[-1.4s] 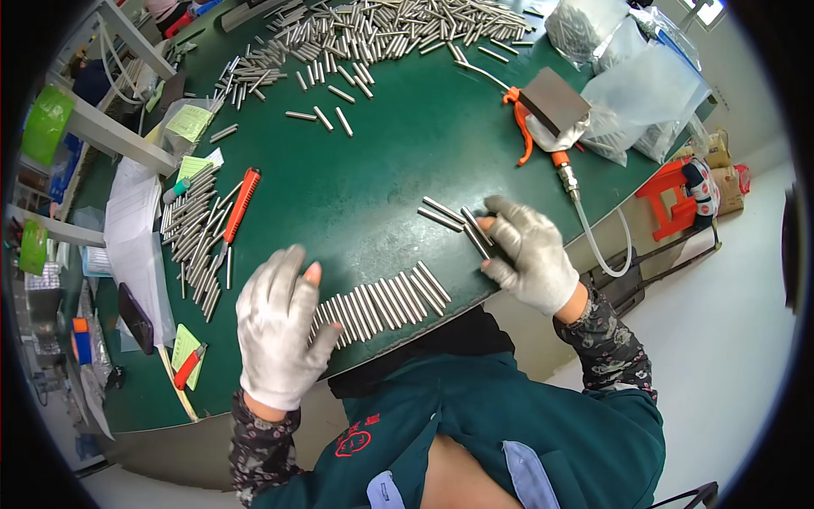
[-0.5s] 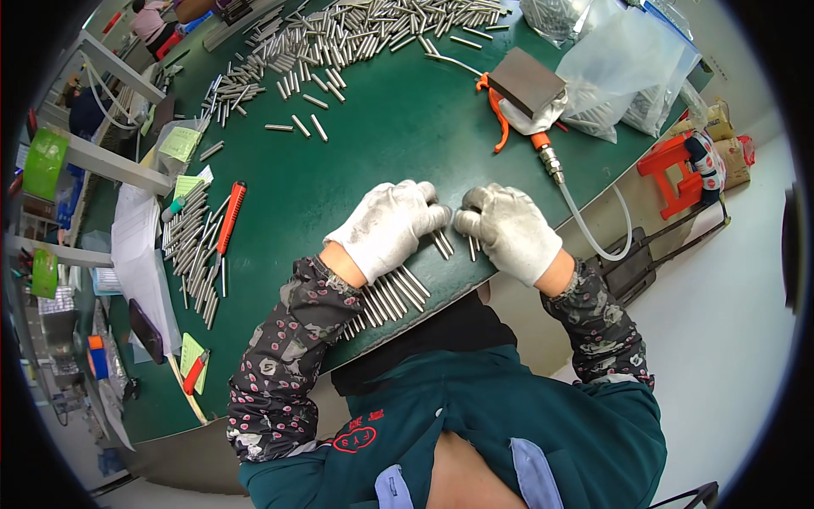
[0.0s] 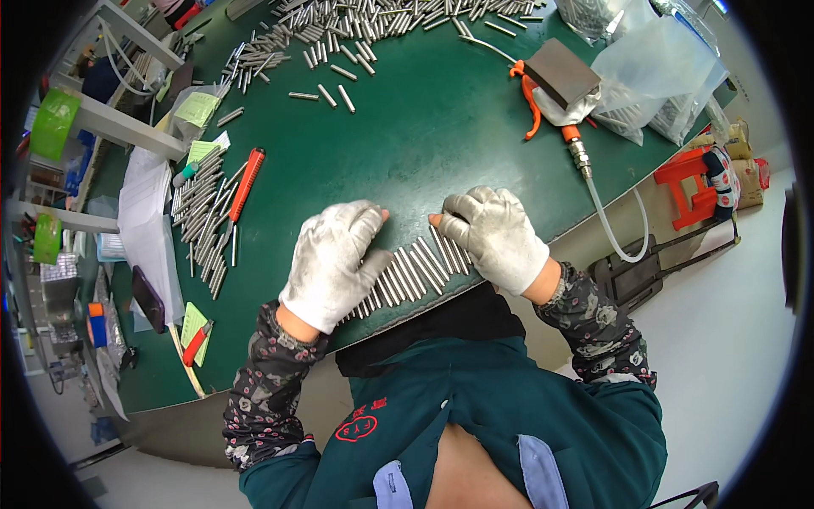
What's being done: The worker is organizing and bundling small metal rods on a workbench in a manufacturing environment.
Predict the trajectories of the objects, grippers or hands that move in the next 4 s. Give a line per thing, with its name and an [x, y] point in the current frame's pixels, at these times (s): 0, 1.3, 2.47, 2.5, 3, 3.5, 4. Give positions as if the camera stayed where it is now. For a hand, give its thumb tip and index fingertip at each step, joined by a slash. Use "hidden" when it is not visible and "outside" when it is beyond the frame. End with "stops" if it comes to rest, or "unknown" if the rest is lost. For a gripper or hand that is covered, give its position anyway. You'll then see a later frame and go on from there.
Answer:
left hand: [378, 260]/[384, 218] [397, 328]/[381, 250] [438, 342]/[437, 306] [439, 342]/[440, 304] [449, 343]/[464, 298] [422, 343]/[409, 311] [431, 354]/[432, 312]
right hand: [460, 236]/[438, 218] [481, 308]/[471, 270] [478, 327]/[461, 286] [476, 327]/[458, 287] [490, 309]/[479, 273] [493, 307]/[485, 269] [495, 302]/[487, 265]

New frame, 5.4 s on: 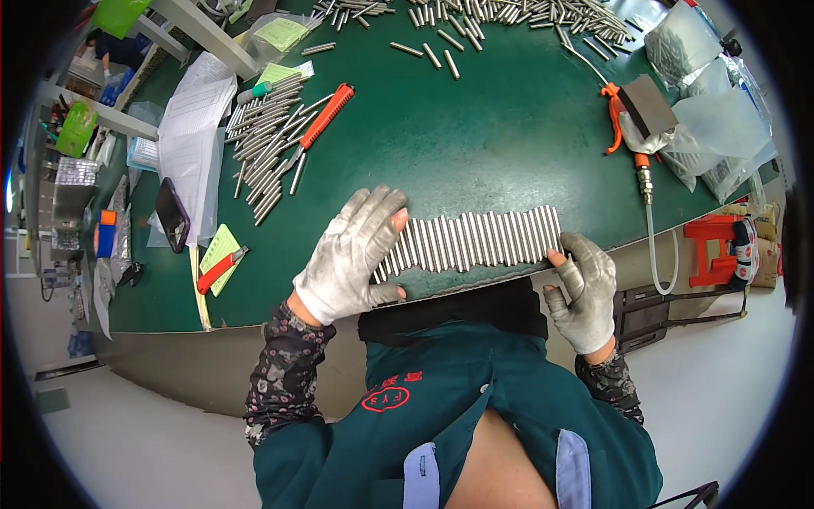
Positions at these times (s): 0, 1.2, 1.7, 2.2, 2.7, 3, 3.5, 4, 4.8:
bunch of metal rods: [458, 243] [484, 244] [486, 248] [504, 256] [504, 256] [504, 256] [513, 260] [503, 258] [486, 256]
orange air blow gun: [618, 107] [618, 107] [607, 118] [606, 146] [625, 307] [628, 330] [607, 346] [596, 342] [574, 341]
left hand: [414, 301]/[416, 208] [454, 302]/[481, 212] [443, 280]/[469, 194] [481, 209]/[539, 140] [597, 255]/[607, 240] [498, 293]/[569, 208] [495, 292]/[552, 225] unknown
right hand: [554, 287]/[554, 251] [584, 262]/[594, 227] [624, 170]/[632, 168] [625, 234]/[624, 214] [599, 365]/[570, 316] [605, 355]/[601, 343] [589, 369]/[590, 358] [578, 369]/[580, 359] [563, 366]/[565, 357]

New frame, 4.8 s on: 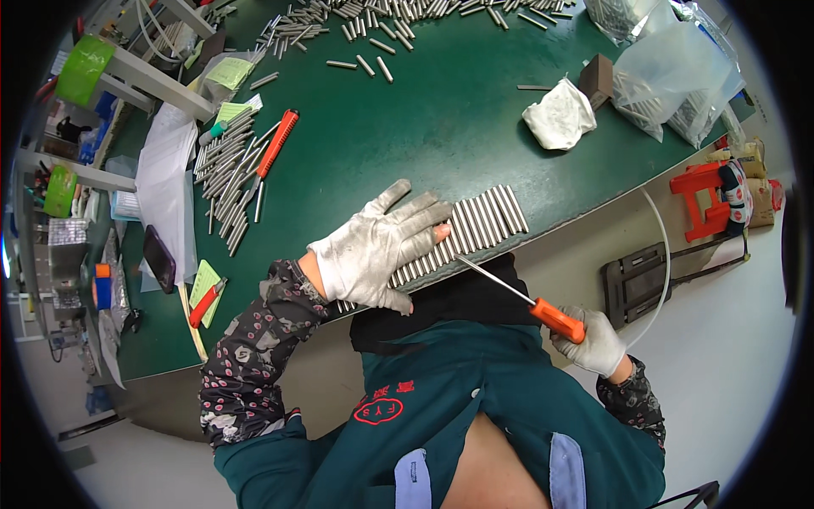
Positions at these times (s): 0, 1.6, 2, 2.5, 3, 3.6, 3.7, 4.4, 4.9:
bunch of metal rods: [435, 248] [403, 256] [426, 241] [435, 244] [428, 242] [404, 252] [400, 253] [385, 263] [388, 267]
orange air blow gun: [557, 319] [521, 328] [541, 316] [575, 87] [550, 85] stops
left hand: [415, 321]/[448, 228] [384, 336]/[406, 242] [377, 330]/[392, 242] [371, 335]/[389, 252] [372, 318]/[376, 244] [358, 306]/[329, 297] [363, 300]/[333, 294] [377, 269]/[379, 261] [393, 288]/[387, 278]
right hand: [555, 346]/[555, 337] [529, 346]/[522, 326] [544, 337]/[542, 321] [582, 118]/[586, 93] [586, 132]/[583, 113] [486, 210]/[471, 187] [472, 219]/[458, 195] [405, 263]/[382, 247] [399, 265]/[386, 251]

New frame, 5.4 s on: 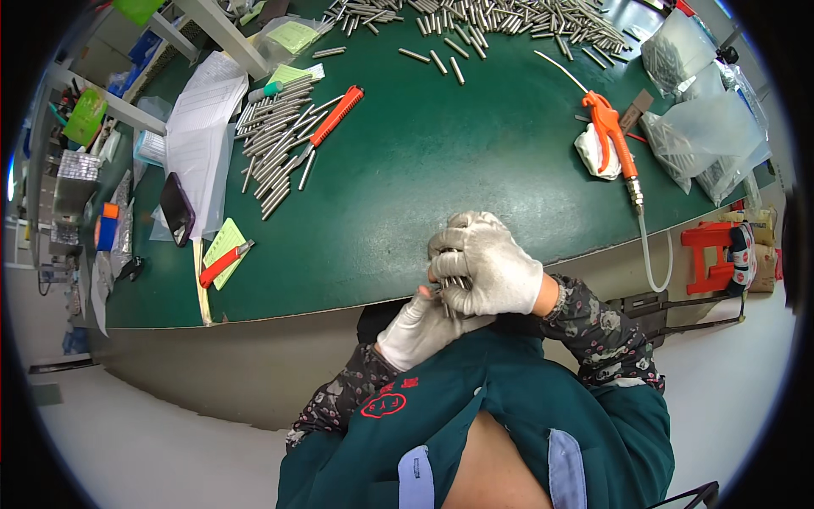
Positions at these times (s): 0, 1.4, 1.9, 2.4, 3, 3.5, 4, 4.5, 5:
bunch of metal rods: [452, 290] [456, 206] [433, 176] [440, 165] [443, 176] [445, 174] [452, 165] [441, 174] [462, 180]
brown sanding block: [635, 111] [635, 111] [635, 111] [635, 111] [635, 111] [635, 111] [635, 111] [635, 111] [632, 131]
left hand: [430, 294]/[477, 274] [475, 192]/[483, 156] [469, 194]/[473, 165] [472, 195]/[457, 150] [461, 201]/[445, 144] [463, 201]/[445, 138] [471, 190]/[451, 144] [458, 200]/[446, 147] [478, 205]/[462, 152]
right hand: [451, 288]/[440, 275] [465, 237]/[447, 166] [447, 206]/[420, 140] [463, 188]/[459, 135] [465, 190]/[459, 150] [513, 180]/[506, 152] [463, 257]/[447, 174] [636, 148]/[637, 136] [640, 123]/[638, 109]

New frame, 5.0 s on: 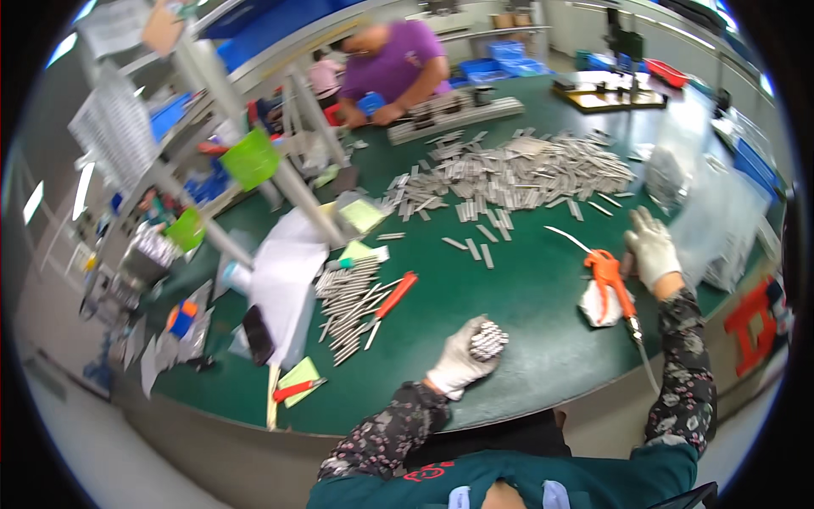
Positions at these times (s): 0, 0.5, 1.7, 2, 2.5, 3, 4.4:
bunch of metal rods: [487, 341] [491, 336] [463, 341] [476, 338] [473, 340] [479, 339] [487, 336]
brown sanding block: [628, 261] [543, 342] [497, 334] [529, 317] [546, 322] [532, 335] [573, 309]
right hand: [635, 251]/[632, 238] [552, 348]/[552, 307] [499, 367]/[493, 327] [522, 348]/[527, 310] [542, 348]/[548, 313] [508, 371]/[538, 322] [573, 309]/[587, 286]

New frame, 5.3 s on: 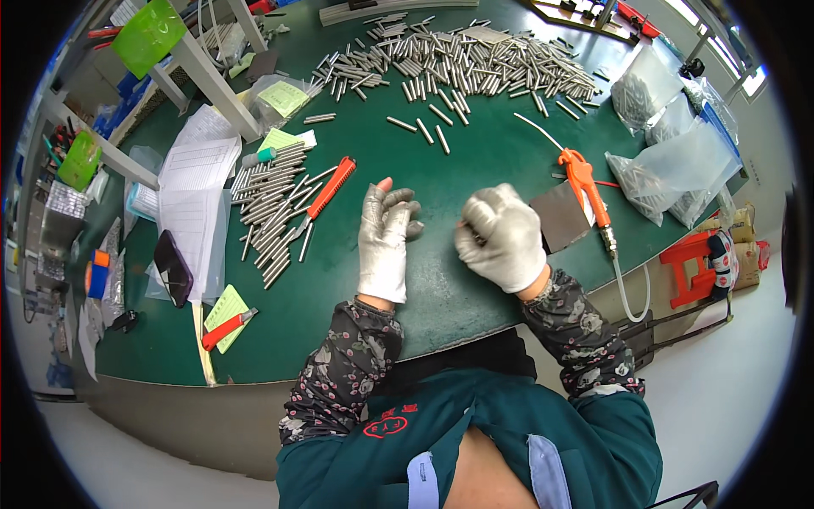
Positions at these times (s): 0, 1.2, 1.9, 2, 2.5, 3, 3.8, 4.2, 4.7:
bunch of metal rods: [468, 234] [452, 244] [443, 234] [442, 237] [466, 266] [471, 262] [462, 252] [441, 241] [434, 232]
left hand: [401, 201]/[388, 182] [504, 266]/[437, 188] [480, 244]/[456, 201] [478, 246]/[455, 204] [480, 266]/[505, 205] [477, 266]/[488, 206] [467, 258]/[457, 181] [464, 254]/[448, 198] [458, 250]/[440, 207]
right hand: [471, 221]/[473, 219] [457, 214]/[446, 216] [471, 218]/[451, 205] [471, 217]/[449, 207] [475, 217]/[447, 217] [474, 223]/[460, 221] [459, 213]/[446, 219] [451, 212]/[428, 207] [445, 207]/[421, 204]

